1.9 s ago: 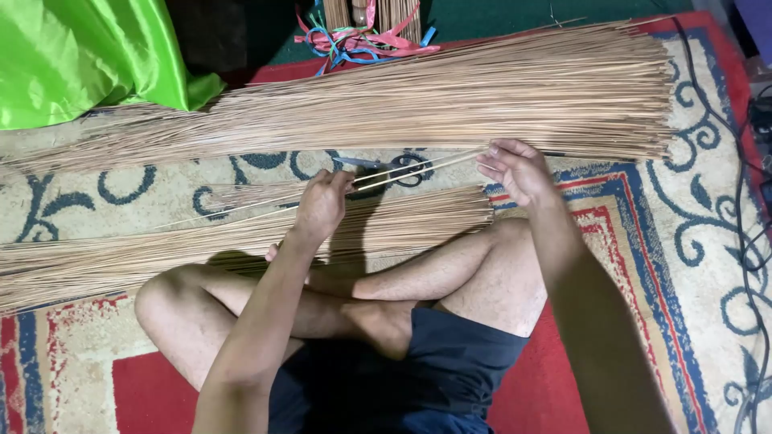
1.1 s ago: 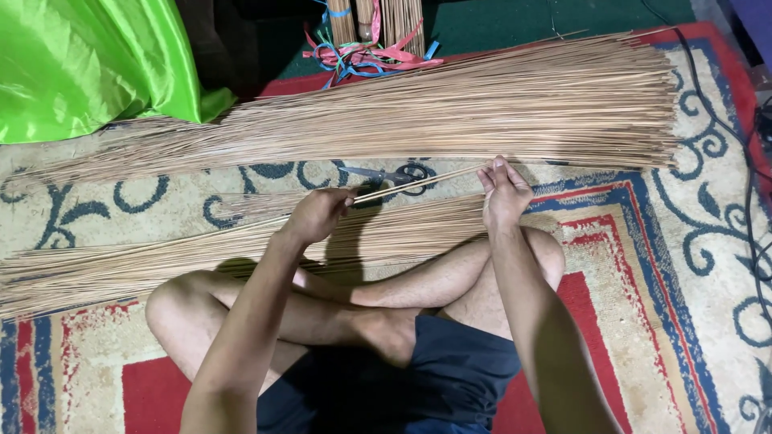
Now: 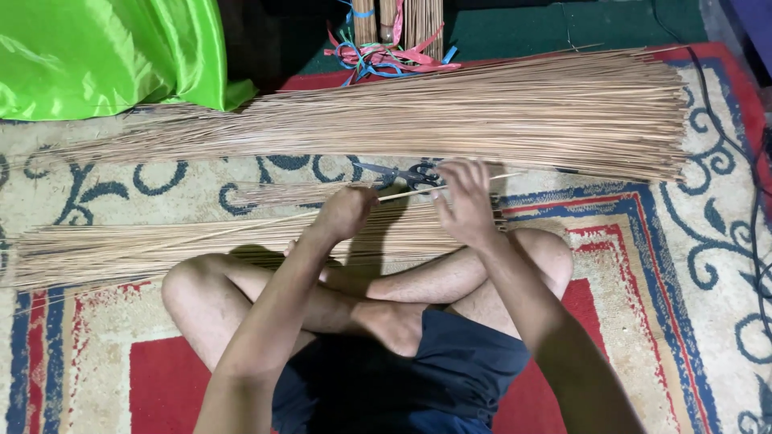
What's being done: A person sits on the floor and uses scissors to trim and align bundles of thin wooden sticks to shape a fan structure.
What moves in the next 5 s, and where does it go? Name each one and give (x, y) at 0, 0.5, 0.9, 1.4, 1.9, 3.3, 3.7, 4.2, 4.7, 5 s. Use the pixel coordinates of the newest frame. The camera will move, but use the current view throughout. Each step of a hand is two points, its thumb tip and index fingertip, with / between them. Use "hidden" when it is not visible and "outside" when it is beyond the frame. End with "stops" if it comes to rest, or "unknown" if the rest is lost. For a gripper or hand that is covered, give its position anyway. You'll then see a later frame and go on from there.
pair of thin wooden sticks: (302, 215) (307, 214) (343, 220) (391, 211) (425, 218) (516, 239) (515, 236) (507, 234) (492, 235) (469, 236)
left hand: (368, 205)/(373, 211) (361, 214)/(366, 220) (355, 221)/(360, 222) (327, 227)/(335, 224) (365, 229)/(370, 226) (378, 244)/(381, 240) (364, 229)/(363, 216) (325, 206)/(328, 193) (328, 215)/(335, 205) (332, 213)/(338, 202)
right hand: (434, 188)/(432, 168) (421, 211)/(417, 211) (420, 223)/(417, 219) (434, 214)/(434, 213) (404, 226)/(403, 226) (401, 240)/(402, 242) (395, 232)/(395, 232) (393, 227)/(392, 228) (430, 194)/(434, 182) (423, 199)/(431, 189)

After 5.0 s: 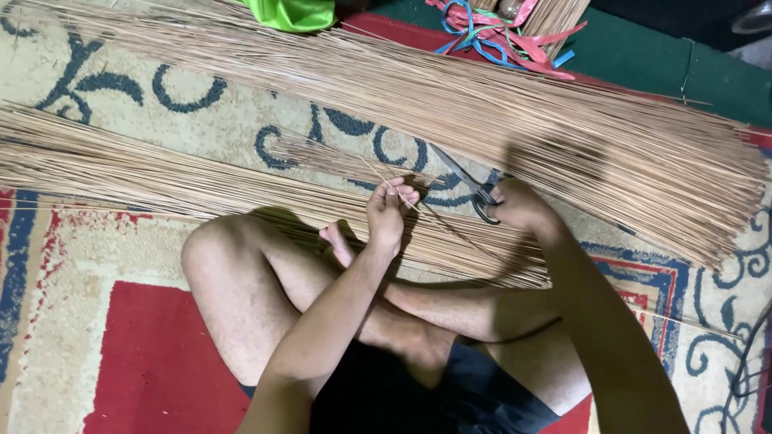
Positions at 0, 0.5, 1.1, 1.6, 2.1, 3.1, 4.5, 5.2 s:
black-handled scissors: (473, 184) (463, 184) (430, 171) (421, 173) (422, 173) (424, 170) (472, 175) (472, 175)
pair of thin wooden sticks: (531, 276) (523, 269) (499, 278) (499, 280) (500, 280) (497, 278) (528, 253) (492, 224)
left hand: (389, 188)/(400, 179) (394, 191)/(405, 180) (401, 192)/(413, 183) (405, 194)/(417, 184) (406, 196)/(417, 185) (397, 195)/(409, 184) (320, 151)/(328, 141) (413, 200)/(418, 193)
right hand: (487, 211)/(496, 202) (461, 212)/(481, 203) (439, 180)/(466, 175) (438, 180)/(448, 174) (445, 178)/(445, 170) (442, 170)/(446, 162) (493, 237)/(485, 239) (500, 237)/(493, 235)

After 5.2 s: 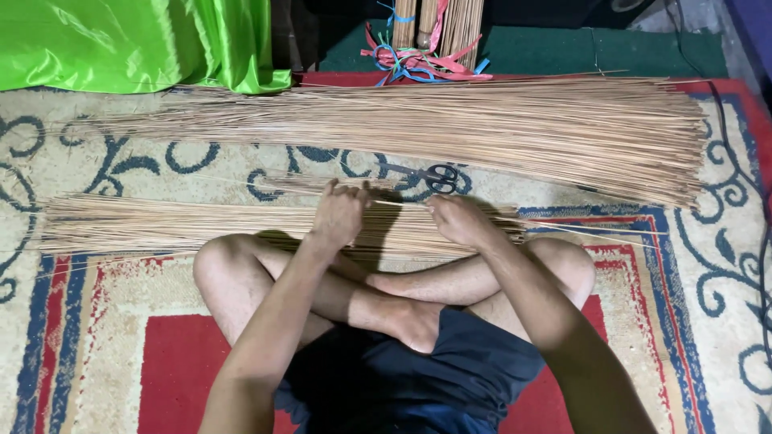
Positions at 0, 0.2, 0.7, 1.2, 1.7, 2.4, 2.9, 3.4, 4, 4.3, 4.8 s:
pair of thin wooden sticks: (428, 207) (405, 203) (311, 212) hidden hidden hidden hidden hidden hidden hidden hidden
left hand: (354, 206)/(359, 201) (298, 200)/(302, 197) (368, 217)/(372, 209) (308, 223)/(305, 212) (309, 219)/(308, 214) (309, 210)/(308, 202) (308, 197)/(309, 185) (306, 191)/(306, 180) (310, 193)/(309, 184) stops
right hand: (436, 216)/(433, 216) (461, 214)/(458, 213) (408, 215)/(407, 214) (421, 217)/(419, 213) (422, 219)/(419, 215) (396, 212)/(395, 204) (336, 174)/(339, 172) (337, 194)/(342, 195) (350, 157)/(352, 152) stops

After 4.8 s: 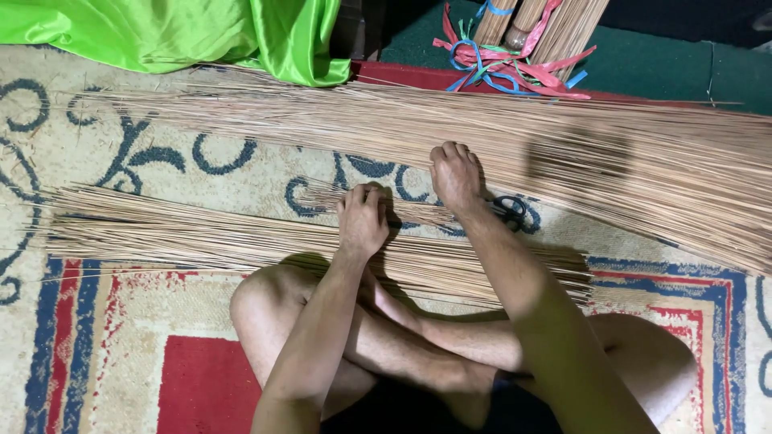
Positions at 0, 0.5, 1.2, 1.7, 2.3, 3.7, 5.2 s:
pair of thin wooden sticks: hidden hidden hidden hidden (446, 169) (389, 212) (371, 225)
left hand: (383, 209)/(382, 201) (386, 207)/(381, 200) (375, 204)/(369, 196) (376, 204)/(370, 199) (382, 203)/(379, 193) (362, 213)/(357, 208) (482, 248)/(489, 244)
right hand: (433, 170)/(436, 161) (375, 169)/(380, 166) (425, 165)/(427, 158) (430, 159)/(435, 156) (435, 171)/(435, 165) (536, 243)/(532, 238) (588, 270)/(583, 265)

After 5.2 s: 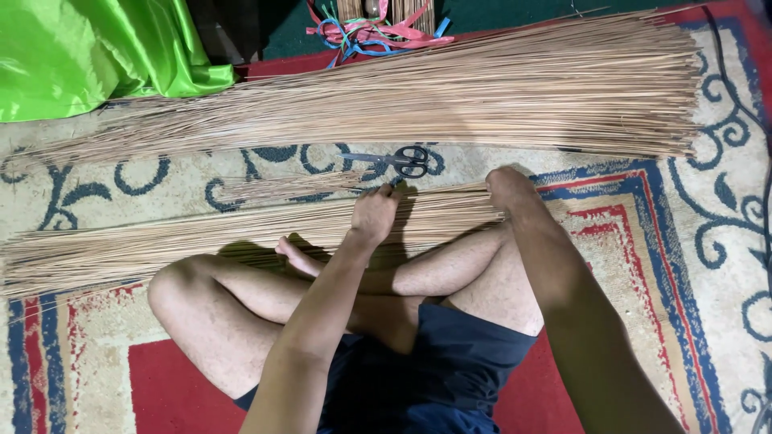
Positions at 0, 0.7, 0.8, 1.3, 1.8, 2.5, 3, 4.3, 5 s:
pair of thin wooden sticks: (283, 211) (271, 193) (270, 195) (264, 200) (257, 197) (260, 195) (270, 191) (370, 197) (418, 206)
left hand: (391, 203)/(399, 199) (356, 174)/(366, 175) (355, 179)/(364, 179) (350, 184)/(365, 179) (355, 179)/(359, 186) (354, 178)/(352, 192) (358, 188)/(361, 192) (341, 208)/(345, 206) (362, 212)/(367, 206)
right hand: (494, 195)/(492, 193) (487, 145)/(491, 136) (483, 151)/(490, 141) (483, 153)/(499, 142) (488, 153)/(502, 142) (490, 153)/(498, 146) (456, 157)/(462, 133) (416, 204)/(412, 204) (399, 211)/(400, 213)

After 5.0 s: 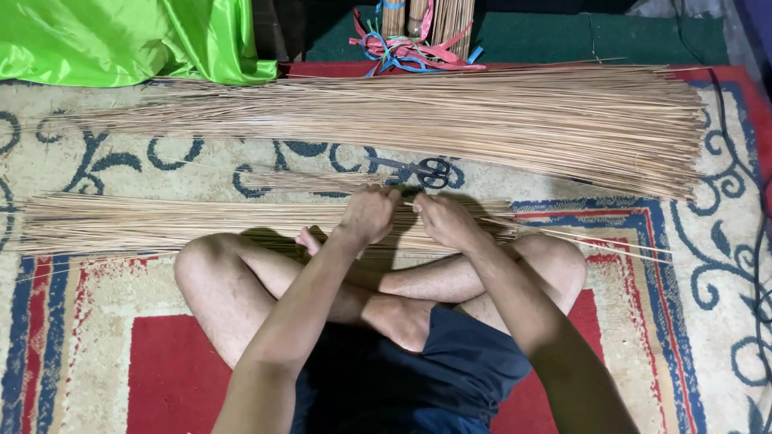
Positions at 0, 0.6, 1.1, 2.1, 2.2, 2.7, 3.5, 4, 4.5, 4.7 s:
black-handled scissors: (416, 169) (416, 169) (416, 169) (416, 169) (416, 169) (416, 169) (370, 159) (348, 160) (338, 166) (326, 164)
pair of thin wooden sticks: (440, 211) (520, 213) (508, 222) (534, 243) (532, 243) (522, 251) (468, 243) (453, 244) stops
left hand: (386, 211)/(390, 205) (347, 194)/(345, 196) (396, 209)/(399, 211) (360, 193)/(336, 178) (350, 186)/(347, 175) (344, 192)/(351, 180) (346, 195)/(354, 183) (351, 198)/(358, 186) stops
right hand: (423, 214)/(423, 216) (478, 210)/(476, 210) (421, 211)/(418, 217) (393, 199)/(388, 203) (393, 202)/(389, 208) (437, 181)/(439, 168) (398, 174)/(406, 161) (358, 173)/(384, 149) (368, 154)/(368, 163) (359, 151)/(357, 165)

